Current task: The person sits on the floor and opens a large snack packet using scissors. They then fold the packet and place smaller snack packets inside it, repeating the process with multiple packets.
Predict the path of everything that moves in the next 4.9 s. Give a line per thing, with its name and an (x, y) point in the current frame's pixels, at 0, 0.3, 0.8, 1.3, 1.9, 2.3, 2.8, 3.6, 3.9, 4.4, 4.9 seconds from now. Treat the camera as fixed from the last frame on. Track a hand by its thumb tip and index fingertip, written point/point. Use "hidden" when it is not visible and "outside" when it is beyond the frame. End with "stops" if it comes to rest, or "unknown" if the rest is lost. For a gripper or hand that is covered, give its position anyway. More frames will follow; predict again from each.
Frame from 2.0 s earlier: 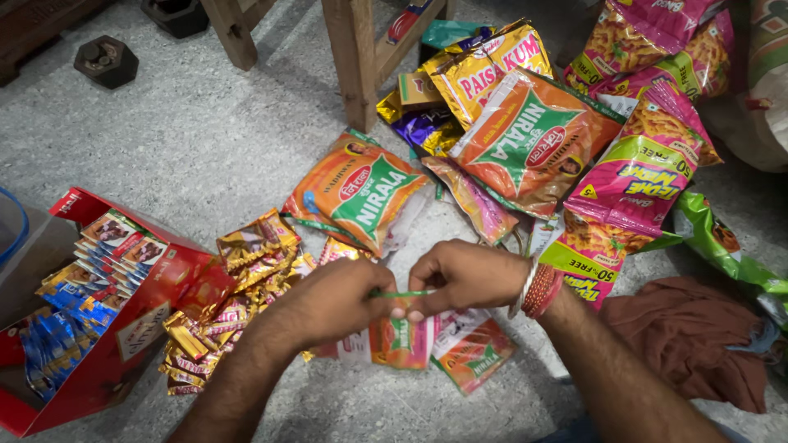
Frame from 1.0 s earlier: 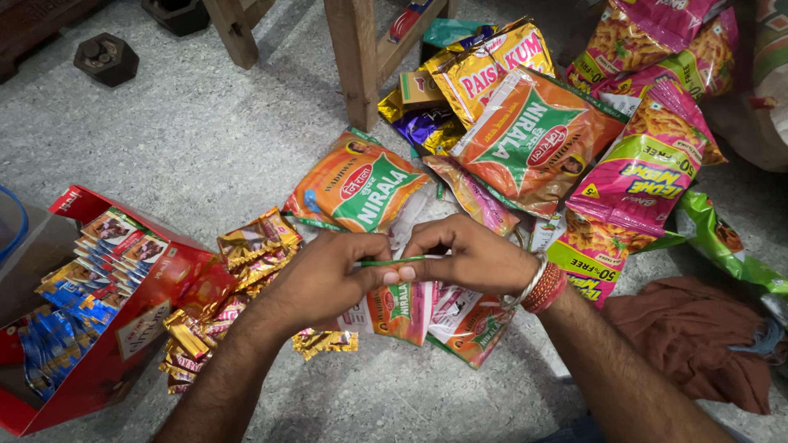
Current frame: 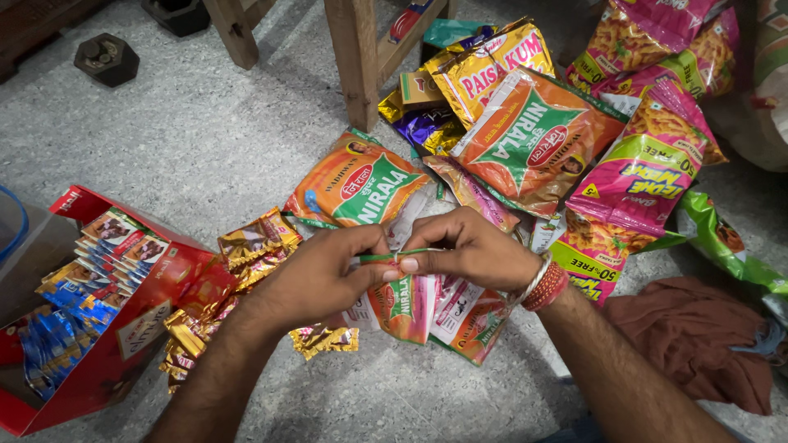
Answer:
small orange and pink Nirala sachet: (374, 305) (367, 305) (382, 305) (382, 305) (383, 292) (381, 289) (381, 285) (379, 276) (378, 271) stops
small orange and pink Nirala sachet: (427, 303) (426, 301) (423, 295) (423, 295) (424, 292) (418, 284) (418, 278) (413, 279) (413, 283) stops
left hand: (391, 276)/(372, 275) (396, 287)/(389, 243) (391, 285)/(366, 271) (391, 286)/(366, 270) (389, 296)/(384, 259) (381, 290)/(384, 265) (380, 282)/(375, 265) (379, 290)/(386, 259) (374, 285)/(386, 252) (375, 281)/(388, 256) (378, 293)/(377, 266)
right hand: (409, 268)/(407, 272) (405, 274)/(406, 274) (401, 282)/(404, 284) (403, 281)/(405, 283) (405, 279)/(409, 278) (403, 300)/(404, 283) (406, 286)/(413, 286) (400, 296)/(399, 283) stops

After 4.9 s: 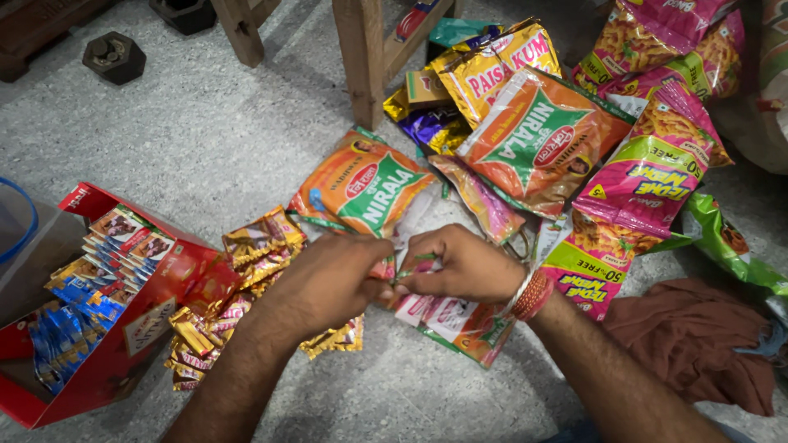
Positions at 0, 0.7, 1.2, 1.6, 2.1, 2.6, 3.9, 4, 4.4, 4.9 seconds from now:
small orange and pink Nirala sachet: (382, 271) (378, 277) (372, 272) (371, 267) (371, 269) (373, 270) (371, 264) stops
left hand: (382, 294)/(381, 267) (376, 285)/(382, 275) (369, 281)/(381, 274) (369, 276)/(383, 264) (370, 280)/(386, 268) (368, 276)/(383, 266) (358, 272)/(385, 252) stops
right hand: (402, 292)/(406, 286) (404, 289)/(401, 288) (408, 283)/(405, 284) (410, 275)/(406, 274) (409, 281)/(410, 279) (412, 279)/(413, 280) (414, 269)/(405, 271) (413, 269)/(408, 274) (416, 267)/(410, 271) (416, 266)/(418, 273)

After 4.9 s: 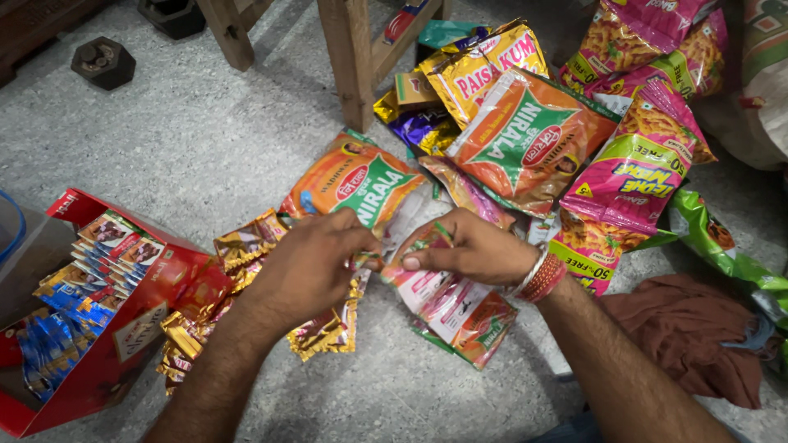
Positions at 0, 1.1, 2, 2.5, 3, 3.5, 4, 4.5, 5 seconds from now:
small orange and pink Nirala sachet: (362, 261) (351, 255) (347, 258) (314, 240) (339, 259) (367, 258) (389, 255) (415, 222) (455, 225)
small orange and pink Nirala sachet: (421, 276) (429, 268) (431, 264) (455, 256) (401, 294) stops
small orange and pink Nirala sachet: (469, 320) (475, 318) (475, 314) (477, 303) (469, 320) stops
left hand: (351, 271)/(375, 252) (341, 263)/(363, 246) (341, 261)/(360, 249) (326, 241)/(333, 232) (361, 248)/(361, 218) (369, 263)/(363, 196) (377, 254)/(374, 195) (313, 181)/(347, 200) (382, 244)/(380, 227)
right hand: (410, 265)/(412, 273) (421, 257)/(419, 263) (420, 258)/(418, 260) (438, 241)/(438, 240) (388, 289)/(375, 239) (406, 236)/(402, 235) (409, 247)/(416, 242) (442, 198)/(428, 189) (478, 202)/(480, 211)

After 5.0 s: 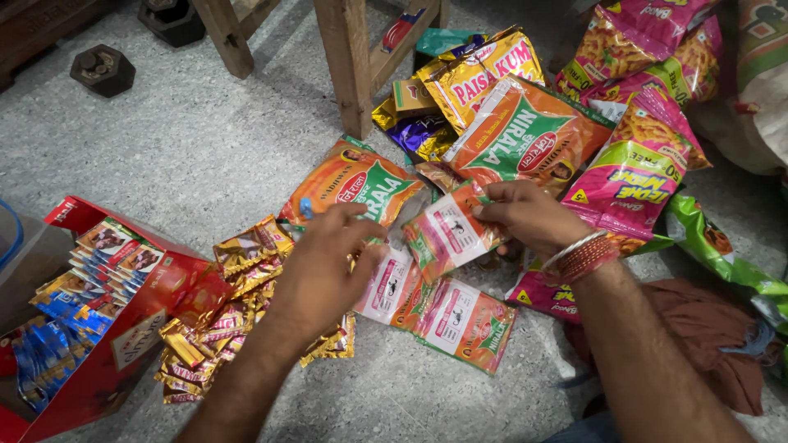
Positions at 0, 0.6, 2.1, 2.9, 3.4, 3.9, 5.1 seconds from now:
small orange and pink Nirala sachet: (453, 231) (425, 227) (400, 217) hidden hidden hidden hidden
small orange and pink Nirala sachet: (390, 288) (390, 288) (390, 288) (390, 288) (387, 293) (370, 305) (348, 319)
small orange and pink Nirala sachet: (465, 324) (465, 324) (465, 324) (465, 324) (462, 334) (449, 327) (424, 315)
left hand: (381, 250)/(380, 233) (379, 264)/(359, 202) (387, 271)/(378, 221) (373, 262)/(368, 227) (356, 253)/(358, 234) (365, 281)/(373, 265) (388, 281)/(373, 280)
right hand: (476, 210)/(478, 218) (452, 230)/(448, 220) (418, 216)/(416, 205) (403, 231)/(405, 208) (416, 304)/(423, 271) (398, 303)/(405, 286) (394, 286)/(405, 287)

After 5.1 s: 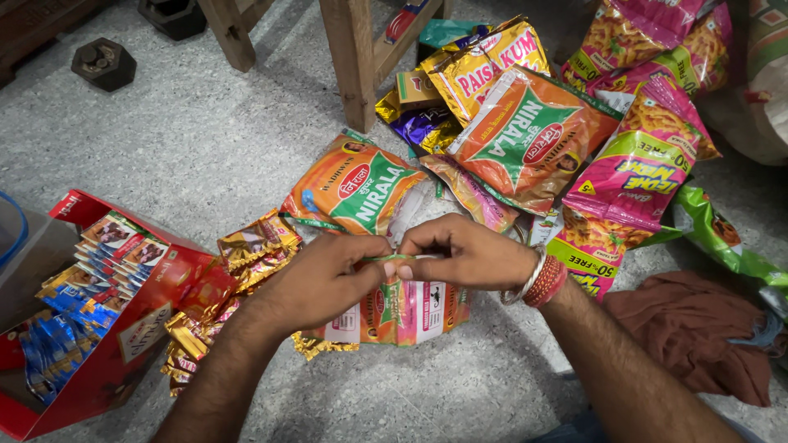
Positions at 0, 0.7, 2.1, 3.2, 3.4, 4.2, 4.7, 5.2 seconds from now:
small orange and pink Nirala sachet: (355, 311) (354, 309) (357, 293) (358, 282) (361, 275) (356, 270) (355, 269) (343, 263)
small orange and pink Nirala sachet: (435, 305) (431, 303) (429, 295) (426, 287) (428, 281) (426, 276) (426, 276) (436, 264)
left hand: (394, 273)/(378, 273) (392, 262)/(381, 275) (385, 294)/(381, 252) (379, 279)/(368, 251) (378, 286)/(375, 243) (356, 276)/(354, 247) (353, 276)/(357, 243) (337, 265)/(332, 245)
right hand: (400, 279)/(410, 280) (407, 263)/(406, 271) (407, 302)/(404, 284) (408, 283)/(410, 278) (409, 278)/(410, 272) (424, 281)/(426, 260) (425, 281)/(429, 259) (438, 267)/(457, 253)

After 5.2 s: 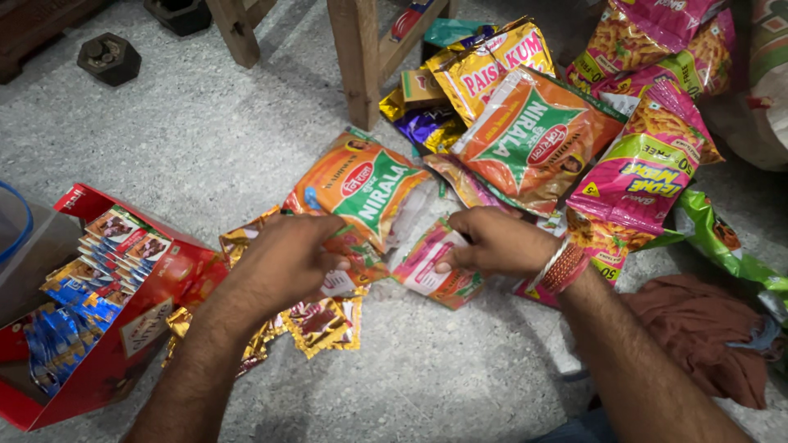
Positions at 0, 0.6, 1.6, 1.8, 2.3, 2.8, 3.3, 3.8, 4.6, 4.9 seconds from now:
small orange and pink Nirala sachet: (346, 262) (349, 252) (369, 249) (369, 245) (414, 262) (442, 216) (429, 209) (417, 213) hidden hidden
small orange and pink Nirala sachet: (440, 265) (459, 277) (462, 284) stops
left hand: (340, 264)/(335, 244) (343, 258)/(344, 228) (363, 250)/(361, 220) (362, 240)/(362, 228) (376, 254)/(375, 231) (378, 264)/(372, 197) (384, 274)/(381, 208) (394, 275)/(384, 212) stops
right hand: (441, 268)/(460, 254) (441, 263)/(434, 216) (408, 239)/(406, 231) (409, 236)/(406, 226) (426, 236)/(421, 229) (469, 190)/(465, 191) (460, 202)/(456, 198) (439, 204)/(430, 203) (399, 235)/(384, 205) (435, 224)/(436, 205)

